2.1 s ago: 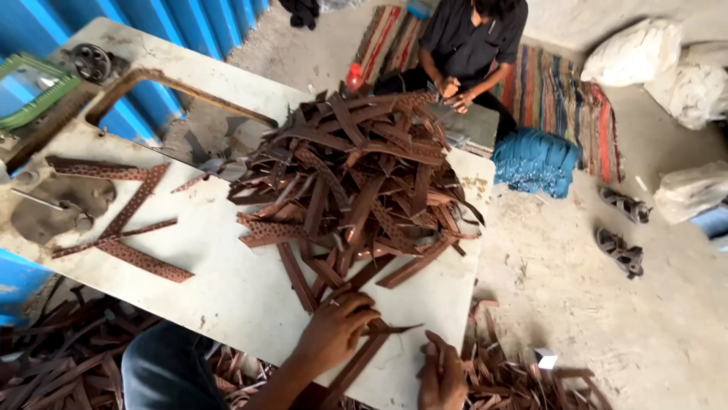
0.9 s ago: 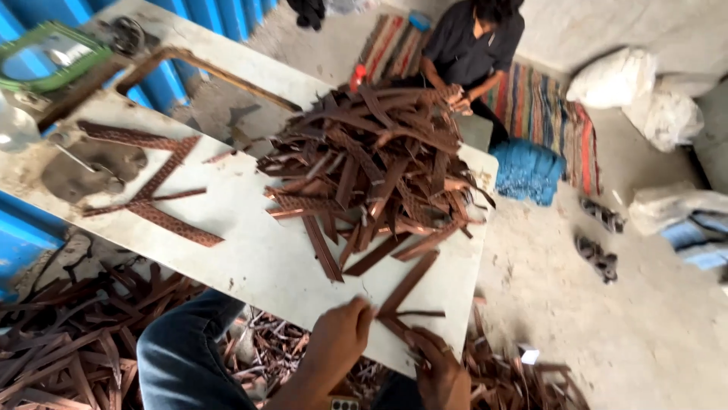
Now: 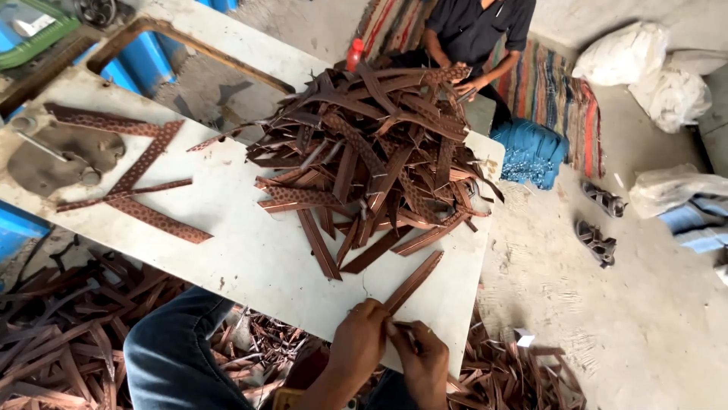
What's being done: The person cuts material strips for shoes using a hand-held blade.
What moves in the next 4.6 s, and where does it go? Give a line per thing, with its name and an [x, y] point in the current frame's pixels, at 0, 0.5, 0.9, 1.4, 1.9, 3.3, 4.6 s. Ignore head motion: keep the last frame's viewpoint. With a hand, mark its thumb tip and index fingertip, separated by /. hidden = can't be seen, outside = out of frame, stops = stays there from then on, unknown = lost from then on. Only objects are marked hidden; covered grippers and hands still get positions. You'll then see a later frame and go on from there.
red-handled snipping blade: [413, 341] [426, 351] [415, 346] [414, 340] [405, 333] [407, 333] [403, 326]
left hand: [385, 334]/[384, 321] [382, 319]/[382, 321] [387, 319]/[382, 319] [388, 329]/[385, 322] [376, 320]/[379, 315] [377, 316]/[378, 313] [373, 312]/[377, 313]
right hand: [392, 327]/[394, 327] [410, 344]/[418, 341] [410, 340]/[417, 337] [412, 339]/[418, 339] [407, 337]/[413, 348] [403, 338]/[415, 340] [397, 331]/[413, 343]

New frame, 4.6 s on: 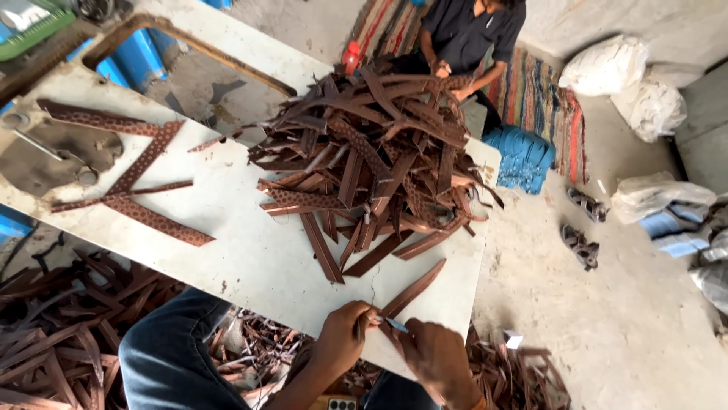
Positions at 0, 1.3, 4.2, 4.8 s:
brown Y-shaped sandal strap: [437, 237] [437, 237] [437, 237] [513, 292]
red-handled snipping blade: [400, 327] [390, 323] [426, 275] [532, 339]
right hand: [395, 332]/[411, 344] [389, 333]/[401, 336] [410, 270]/[425, 261] [495, 322]/[496, 314]

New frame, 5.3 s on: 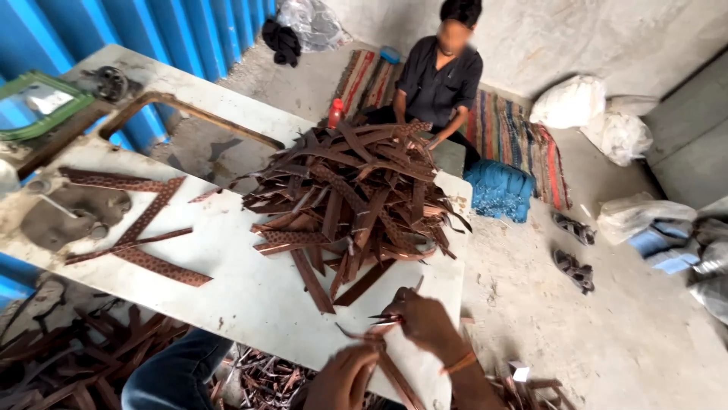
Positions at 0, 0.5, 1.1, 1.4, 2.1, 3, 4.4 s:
brown Y-shaped sandal strap: [379, 338] [377, 346] [380, 348] [382, 348] [384, 351] stops
red-handled snipping blade: [389, 319] [389, 357] [403, 357] [418, 362] [412, 379] [397, 367] [402, 367]
left hand: [368, 371]/[369, 361] [373, 360]/[363, 346] [369, 361]/[374, 342] [383, 360]/[378, 355] [379, 354]/[377, 358] [379, 355]/[372, 358] [377, 360]/[373, 362]
right hand: [402, 318]/[388, 314] [380, 361]/[388, 350] [395, 362]/[394, 346] [395, 362]/[402, 338] [403, 372]/[412, 365] [397, 370]/[409, 382] [395, 375]/[406, 373]

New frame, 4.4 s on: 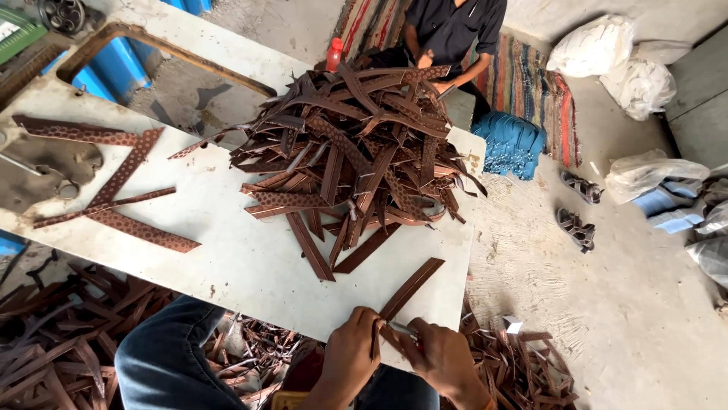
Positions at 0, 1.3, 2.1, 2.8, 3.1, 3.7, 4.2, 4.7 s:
brown Y-shaped sandal strap: [383, 320] [384, 319] [381, 321] [380, 319] [377, 316] [369, 316] stops
red-handled snipping blade: [404, 330] [402, 329] [409, 336] [396, 331] [400, 334] [394, 332] [383, 326] [386, 329]
left hand: [379, 324]/[374, 325] [379, 324]/[373, 325] [372, 322]/[366, 325] [374, 326]/[369, 324] [367, 319]/[363, 322] [358, 329]/[356, 318] [358, 326]/[355, 320] [352, 314]/[348, 314]
right hand: [397, 339]/[408, 337] [394, 332]/[403, 329] [397, 329]/[402, 329] [394, 332]/[396, 327] [393, 330]/[394, 330] [385, 329]/[389, 325] [374, 327]/[384, 316] [377, 332]/[385, 326]

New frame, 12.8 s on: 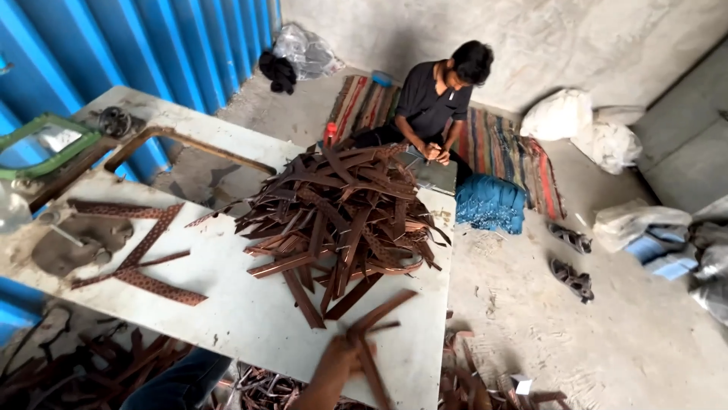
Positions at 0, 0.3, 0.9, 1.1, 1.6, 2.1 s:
brown Y-shaped sandal strap: [357, 331] [360, 342] [356, 352] [352, 352] [350, 353] [344, 365]
red-handled snipping blade: hidden [389, 405] [416, 361] [403, 354] [354, 372] [366, 372]
left hand: [353, 330]/[360, 335] [366, 364]/[359, 382] [357, 358]/[354, 352] [353, 360]/[349, 354] [345, 371]/[345, 352] [310, 368]/[317, 370]

